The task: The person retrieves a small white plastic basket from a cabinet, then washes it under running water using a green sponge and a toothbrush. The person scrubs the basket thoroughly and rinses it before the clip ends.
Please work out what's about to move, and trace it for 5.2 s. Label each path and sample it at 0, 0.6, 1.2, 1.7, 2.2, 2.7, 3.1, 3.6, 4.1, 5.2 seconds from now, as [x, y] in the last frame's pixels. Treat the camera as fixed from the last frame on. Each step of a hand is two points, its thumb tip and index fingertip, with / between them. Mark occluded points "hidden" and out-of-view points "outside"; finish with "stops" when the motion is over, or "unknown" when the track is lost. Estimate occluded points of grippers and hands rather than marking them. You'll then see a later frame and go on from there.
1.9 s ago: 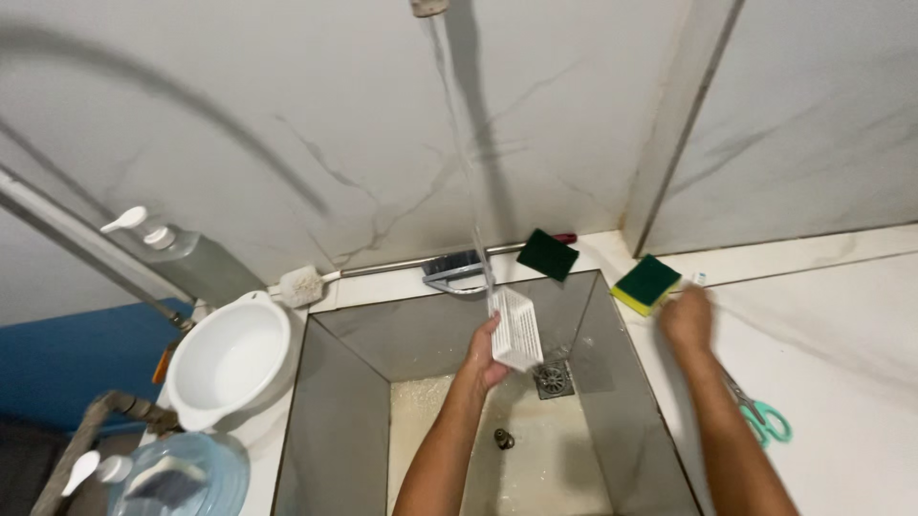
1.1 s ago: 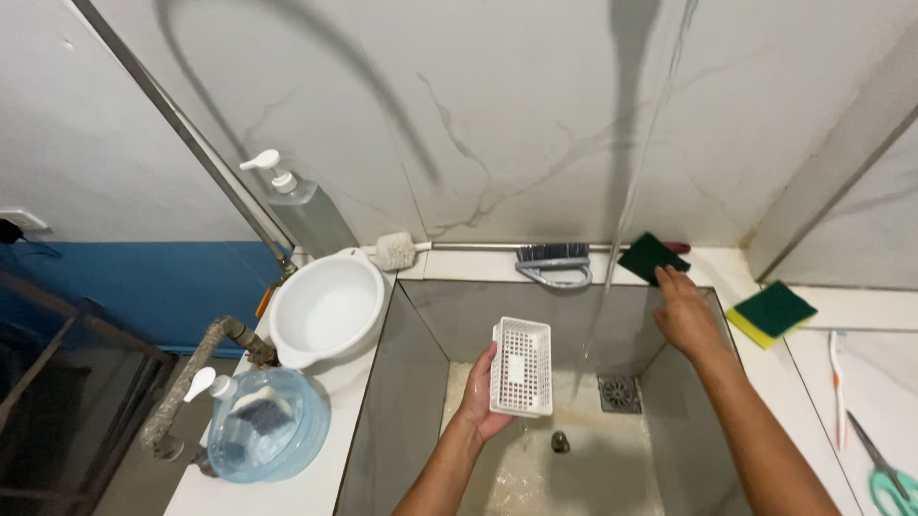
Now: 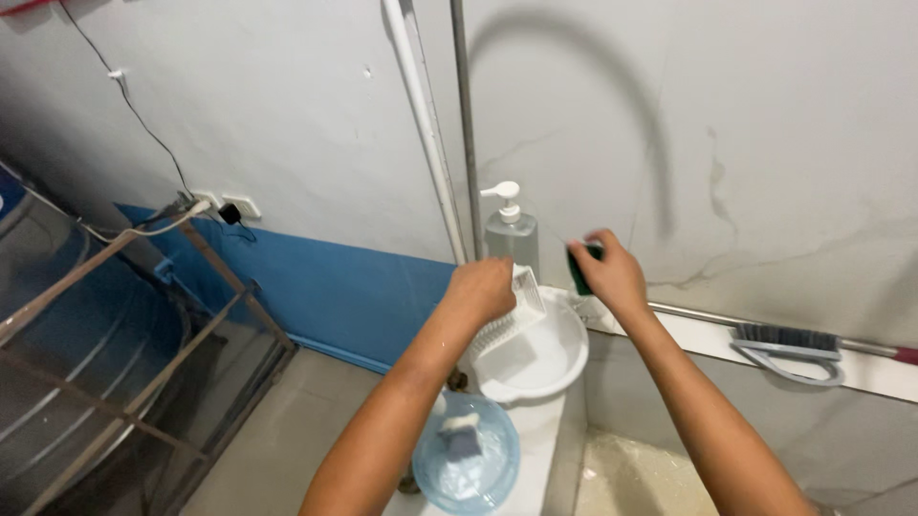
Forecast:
small white plastic basket: [514, 312] [480, 317] [519, 277] [515, 272] [572, 278] [729, 446] [767, 484] [774, 475] [748, 474] [782, 464]
dark green scouring pad: [582, 267] [539, 233] [559, 249] [554, 242] [669, 293] [777, 511] outside outside outside outside
left hand: [497, 288]/[500, 272] [476, 293]/[485, 252] [510, 254]/[513, 200] [503, 252]/[518, 209] [559, 252]/[538, 231] [717, 405]/[712, 396] [759, 443]/[755, 434] [760, 426]/[779, 434] [706, 427]/[734, 424] [728, 428]/[733, 393]
right hand: [573, 241]/[586, 236] [538, 217]/[517, 224] [553, 234]/[552, 236] [553, 235]/[543, 227] [677, 296]/[670, 274] outside/[776, 479] outside/[825, 506] outside outside/[820, 515] outside/[834, 514]

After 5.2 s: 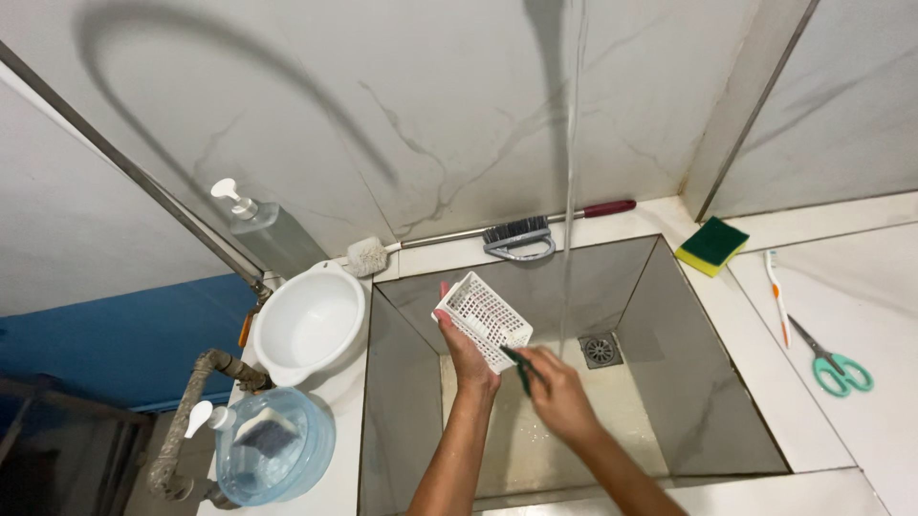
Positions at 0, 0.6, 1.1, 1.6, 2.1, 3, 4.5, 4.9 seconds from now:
small white plastic basket: [483, 321] [481, 321] [481, 326] [488, 319] [498, 329] [506, 333] [527, 355] [523, 350]
dark green scouring pad: [521, 367] [509, 375] [528, 354] [532, 378] [554, 361] [546, 378] [564, 356] [556, 351]
left hand: [434, 313]/[448, 285] [427, 312]/[445, 282] [425, 311]/[451, 276] [432, 310]/[452, 271] [451, 326]/[461, 276] [454, 325]/[470, 288] [483, 316]/[532, 316] [485, 316]/[531, 320]
right hand: [532, 364]/[513, 339] [531, 368]/[511, 344] [528, 368]/[510, 346] [528, 365]/[528, 359] [546, 357]/[547, 360] [554, 343]/[560, 345] [555, 358]/[561, 352] [554, 345]/[558, 336]

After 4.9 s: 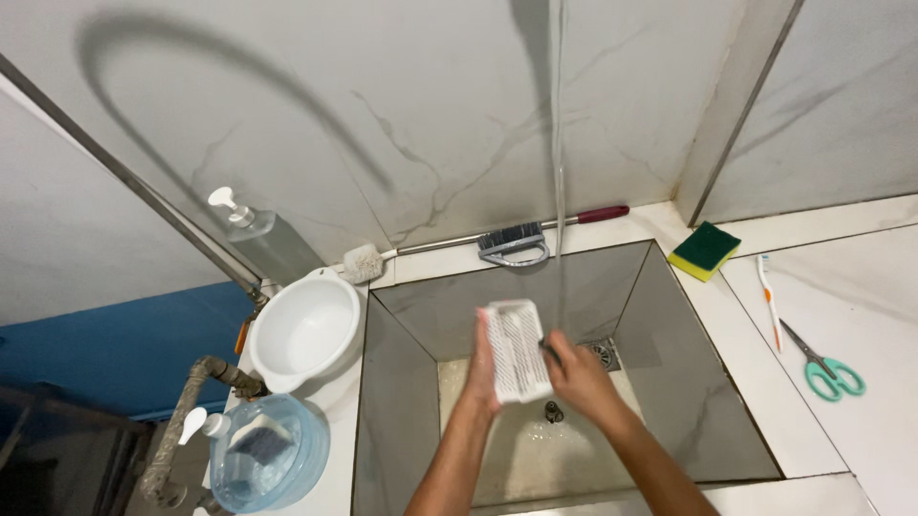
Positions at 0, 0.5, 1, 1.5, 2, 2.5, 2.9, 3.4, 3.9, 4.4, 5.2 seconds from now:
small white plastic basket: [516, 351] [540, 371] [514, 323] [487, 324] [501, 333] [502, 341] [506, 337] [507, 340] [531, 361] [528, 362] [523, 369]
dark green scouring pad: [549, 351] [564, 309] [568, 335] [510, 351] [527, 368] [531, 365] [535, 363] [563, 367] [548, 330] [547, 351] [542, 379]
left hand: [478, 318]/[524, 321] [501, 326]/[542, 326] [452, 339]/[502, 314] [444, 328]/[481, 303] [459, 334]/[493, 310] [462, 341]/[492, 317] [461, 336]/[494, 313] [464, 320]/[514, 313] [493, 331]/[538, 332] [492, 336]/[541, 337] [488, 339]/[534, 339]
right hand: [547, 345]/[552, 337] [554, 337]/[560, 329] [553, 329]/[561, 333] [513, 361]/[516, 362] [533, 359]/[544, 364] [539, 362]/[547, 368] [538, 362]/[543, 365] [556, 366]/[549, 365] [563, 366]/[554, 351] [565, 371]/[557, 358] [566, 391]/[552, 378]

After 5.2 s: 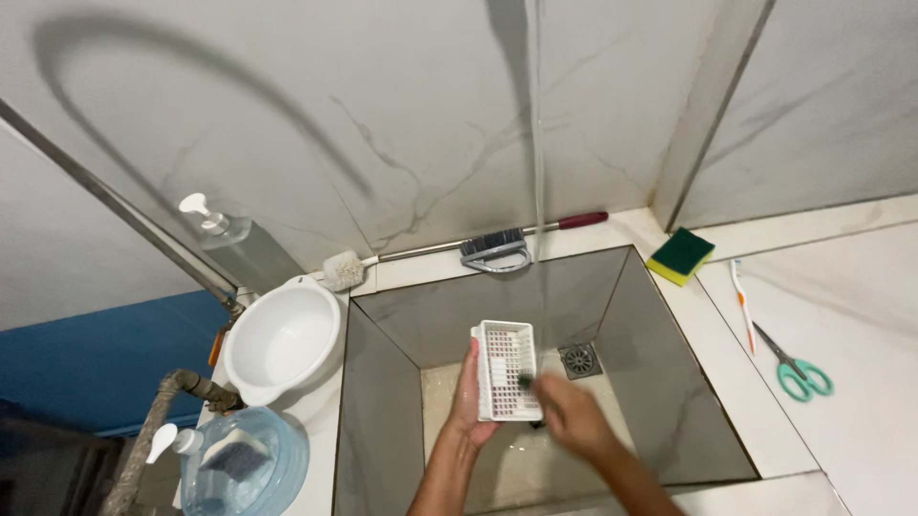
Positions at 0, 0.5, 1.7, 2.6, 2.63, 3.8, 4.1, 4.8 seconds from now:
small white plastic basket: [508, 371] [510, 370] [488, 334] [524, 382] [520, 380] [501, 359] [514, 331] [492, 350]
dark green scouring pad: [526, 381] [531, 400] [532, 358] [533, 339] [530, 350] [647, 335] [695, 338] [695, 338]
white and orange toothbrush: [743, 304] [743, 304] [743, 304] [743, 304] [743, 304] [743, 304] [747, 291] [516, 348]
left hand: [473, 341]/[519, 341] [478, 338]/[521, 342] [450, 352]/[475, 313] [481, 332]/[535, 344] [478, 333]/[531, 344] [472, 318]/[513, 327] [472, 298]/[532, 300] [470, 306]/[490, 302]
right hand: [550, 393]/[537, 380] [543, 398]/[537, 388] [529, 348]/[535, 352] [551, 371]/[536, 354] [549, 378]/[533, 361] [667, 348]/[658, 323] [738, 309]/[751, 318] [570, 380]/[531, 345]

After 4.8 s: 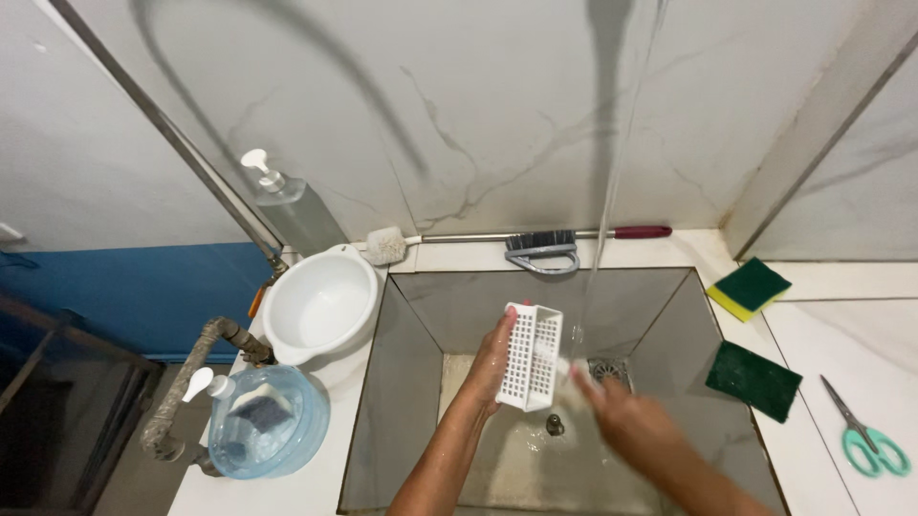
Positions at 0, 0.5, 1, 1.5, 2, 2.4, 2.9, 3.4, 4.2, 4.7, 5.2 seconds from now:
small white plastic basket: [529, 357] [480, 353] [473, 348] [474, 347] [522, 365] [508, 343] [490, 327] [498, 328] [525, 376] [549, 366] [578, 387]
white and orange toothbrush: [574, 373] [503, 365] [484, 416] [531, 402] [532, 418] [533, 430] [543, 415] [552, 410] [591, 427] [631, 393] [634, 392]
left hand: [513, 308]/[533, 306] [447, 323]/[466, 302] [447, 335]/[472, 298] [448, 318]/[485, 315] [476, 329]/[488, 323] [462, 321]/[506, 311] [444, 346]/[470, 307] [452, 347]/[480, 305] [512, 342]/[526, 349] [541, 330]/[553, 328] [572, 368]/[583, 349]
right hand: [607, 402]/[570, 358] [539, 394]/[521, 352] [519, 431]/[503, 403] [553, 435]/[542, 407] [548, 448]/[539, 410] [565, 455]/[551, 413] [552, 414]/[556, 387] [556, 420]/[557, 395] [595, 440]/[593, 405] [644, 417]/[635, 391] [653, 411]/[633, 374]

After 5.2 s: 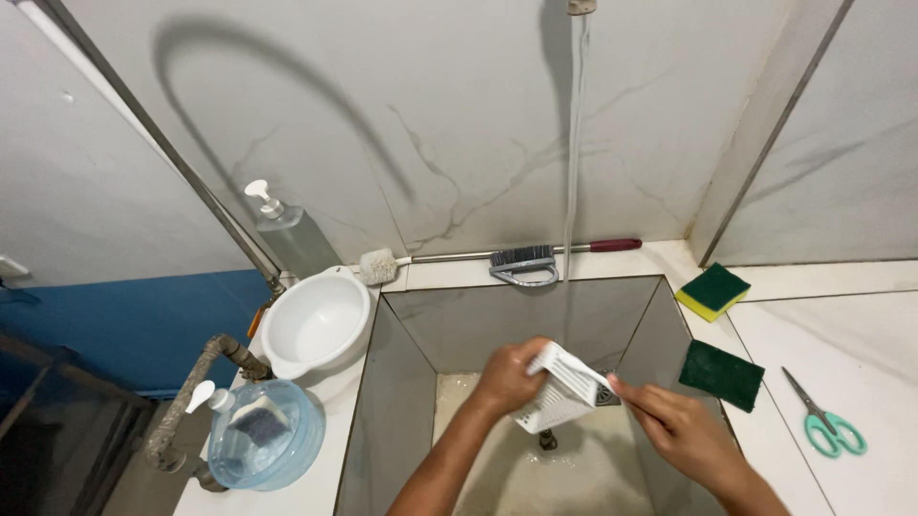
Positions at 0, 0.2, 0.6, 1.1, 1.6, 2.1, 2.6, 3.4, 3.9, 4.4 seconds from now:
small white plastic basket: [558, 387] [545, 371] [568, 371] [547, 360] [537, 338] [559, 353] [560, 372] [380, 328] [273, 261] [282, 266]
dark green scouring pad: [721, 376] [721, 376] [721, 376] [721, 376] [721, 376] [708, 359] [590, 361] [493, 339] [306, 219] [308, 223]
white and orange toothbrush: [602, 380] [611, 371] [594, 328] [574, 373] [584, 371] [796, 362] [796, 362] hidden hidden hidden
left hand: [552, 369]/[560, 351] [538, 348]/[548, 339] [559, 340]/[579, 346] [525, 329]/[538, 310] [507, 322]/[513, 299] [532, 329]/[566, 331] [548, 336]/[574, 353] [379, 305]/[359, 283] [287, 246]/[257, 188] [292, 244]/[281, 200]
right hand: [626, 402]/[606, 369] [636, 401]/[616, 370] [589, 354]/[595, 320] [607, 418]/[581, 365] [619, 411]/[604, 388] [705, 374]/[742, 358] [582, 403]/[563, 382] [495, 322]/[492, 307] [325, 192]/[318, 199] [318, 200]/[308, 208]

